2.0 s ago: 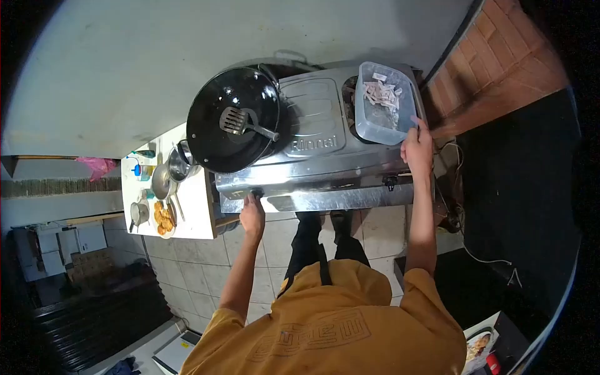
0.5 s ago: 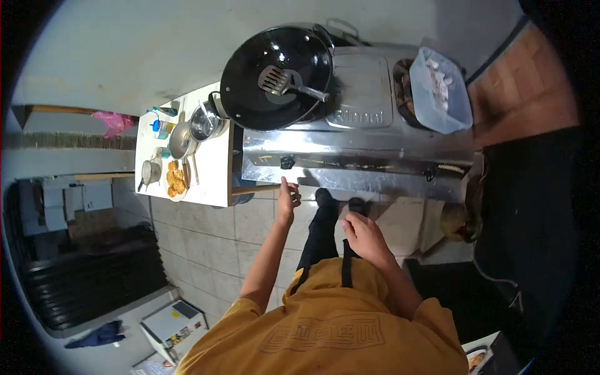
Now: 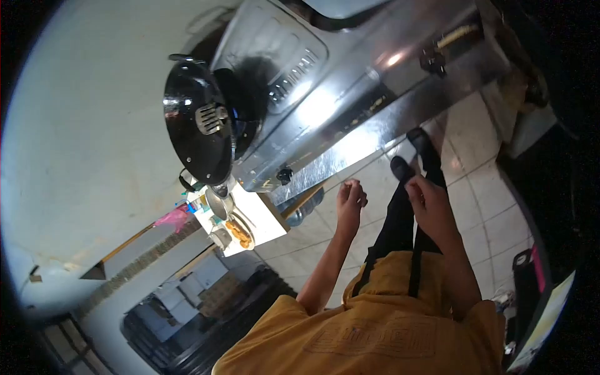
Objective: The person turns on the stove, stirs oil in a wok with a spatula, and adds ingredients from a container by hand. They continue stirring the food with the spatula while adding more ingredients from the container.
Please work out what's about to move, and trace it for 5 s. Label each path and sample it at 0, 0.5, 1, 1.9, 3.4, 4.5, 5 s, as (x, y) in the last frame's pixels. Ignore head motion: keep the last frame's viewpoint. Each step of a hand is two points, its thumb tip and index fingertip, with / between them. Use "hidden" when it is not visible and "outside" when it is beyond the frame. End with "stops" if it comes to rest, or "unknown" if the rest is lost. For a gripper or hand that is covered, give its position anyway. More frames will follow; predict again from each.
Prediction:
slotted spatula with gray handle: (219, 114) (219, 114) (219, 114) (219, 114) (203, 116) (214, 128) (205, 129)
left hand: (355, 182)/(359, 185) (285, 178)/(297, 181) (304, 189)/(313, 196) (266, 259)/(272, 257) (206, 209)/(213, 204) (209, 207)/(215, 203) (218, 214)/(223, 210)
right hand: (416, 188)/(412, 182) (415, 193)/(413, 199) (410, 199)/(409, 206) (208, 169)/(202, 156) (169, 147)/(171, 137) (182, 161)/(184, 157) (173, 163)/(174, 157)

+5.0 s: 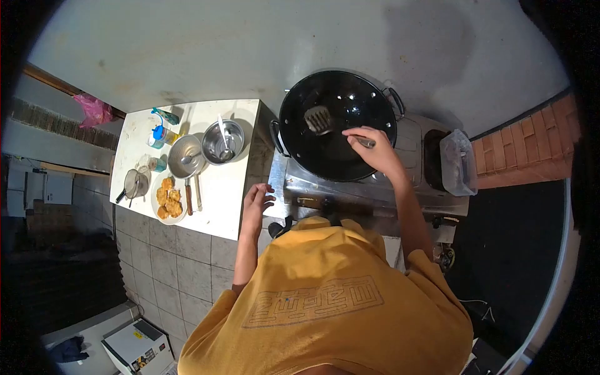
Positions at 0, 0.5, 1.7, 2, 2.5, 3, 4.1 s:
slotted spatula with gray handle: (336, 130) (335, 124) (349, 144) (356, 137) (354, 142) (350, 143) (363, 164)
left hand: (264, 187)/(269, 187) (264, 182)/(269, 182) (261, 173)/(267, 175) (262, 176)/(268, 176) (261, 182)/(266, 183) (259, 203)/(265, 204) (325, 209)/(325, 217)
right hand: (352, 139)/(348, 134) (351, 132)/(348, 126) (357, 149)/(356, 144) (362, 148)/(362, 144) (360, 150)/(358, 146) (356, 152)/(355, 148) (368, 196)/(373, 187)

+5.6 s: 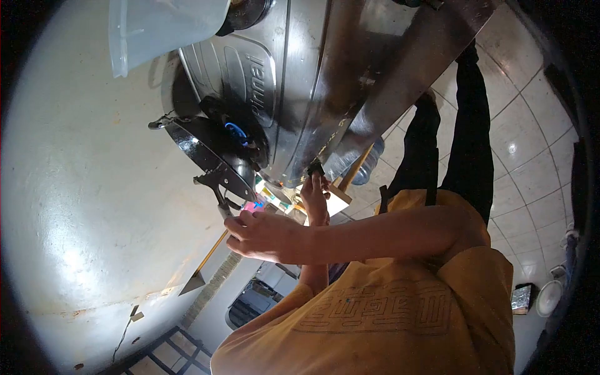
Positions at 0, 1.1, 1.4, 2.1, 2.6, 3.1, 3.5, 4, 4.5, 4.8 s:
slotted spatula with gray handle: (219, 196) (220, 195) (221, 194) (221, 199) (238, 177) (206, 209) (220, 218) (276, 174) (281, 170) (275, 183)
left hand: (314, 172)/(323, 177) (310, 179)/(318, 173) (309, 178)/(318, 173) (312, 177)/(319, 180) (307, 207)/(317, 202) (298, 226)/(304, 222) (304, 232)/(310, 227) (314, 238)/(319, 233) (305, 235)/(310, 230) (302, 229)/(307, 227)
right hand: (251, 244)/(243, 235) (245, 246)/(239, 237) (246, 244)/(238, 235) (245, 251)/(237, 242) (248, 247)/(227, 244) (223, 260)/(221, 258) (225, 259)/(223, 257) (269, 200)/(268, 199) (277, 195)/(273, 186) (280, 211)/(271, 204)

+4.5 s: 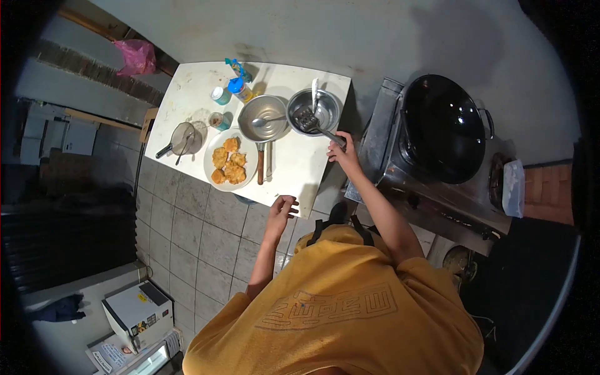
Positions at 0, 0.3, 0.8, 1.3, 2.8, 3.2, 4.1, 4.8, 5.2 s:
small pale strip of food: hidden hidden hidden hidden hidden (522, 184) (449, 141) (444, 141) (444, 141)
left hand: (291, 198)/(295, 200) (309, 193)/(312, 197) (397, 203)/(388, 208) (466, 228)/(456, 231) (480, 236)/(473, 240) (475, 234)/(469, 238) (429, 214)/(425, 218) (428, 196)/(419, 201) (515, 226)/(516, 206)
right hand: (332, 142)/(336, 134) (347, 164)/(355, 150) (446, 221)/(444, 219) (518, 238)/(518, 236) (519, 185)/(519, 183) (530, 194)/(531, 193) (466, 147)/(466, 143) (517, 187)/(518, 183) (506, 193)/(496, 185)

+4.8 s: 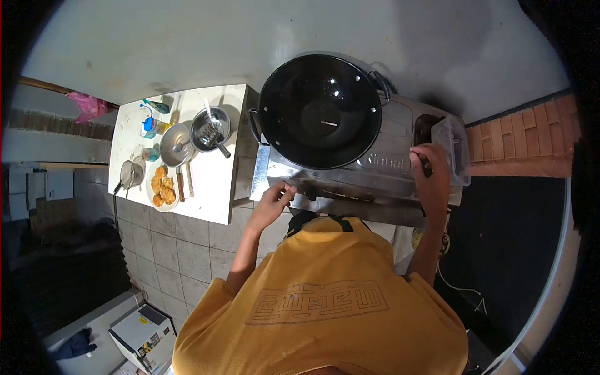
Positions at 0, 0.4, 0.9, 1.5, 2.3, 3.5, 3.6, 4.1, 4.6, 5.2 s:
left hand: (295, 190)/(292, 196) (408, 212)/(406, 185) (421, 200)/(417, 176) (383, 195)/(387, 195) (350, 203)/(360, 198) (310, 193)/(308, 196) (307, 192)/(306, 196) (310, 193)/(309, 196) (304, 202)/(303, 213) (253, 193)/(254, 196)
right hand: (414, 156)/(418, 150) (403, 166)/(386, 159) (428, 187)/(397, 191) (418, 202)/(409, 213) (361, 226)/(362, 205) (376, 244)/(375, 239) (376, 243)/(375, 238) (380, 246)/(379, 240) (390, 248)/(390, 252) (362, 203)/(362, 203)

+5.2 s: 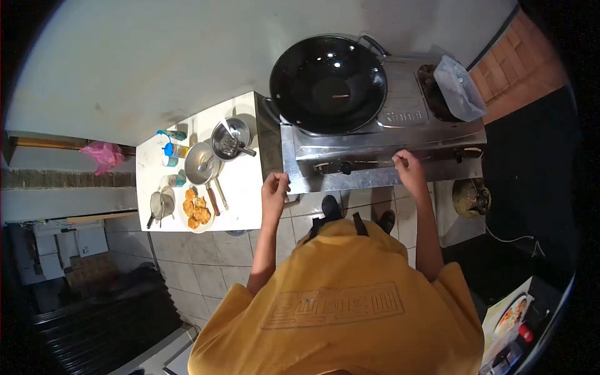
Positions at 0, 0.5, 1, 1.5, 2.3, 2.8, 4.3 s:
left hand: (287, 175)/(288, 179) (289, 181)/(283, 168) (281, 175)/(279, 170) (280, 191)/(278, 186) (272, 193)/(273, 192) (242, 197)/(262, 185) (272, 341)/(286, 332)
right hand: (394, 160)/(395, 160) (388, 149)/(396, 136) (339, 170)/(337, 159) (315, 177)/(304, 169) (300, 184)/(297, 179) (258, 233)/(243, 217) (285, 349)/(263, 337)

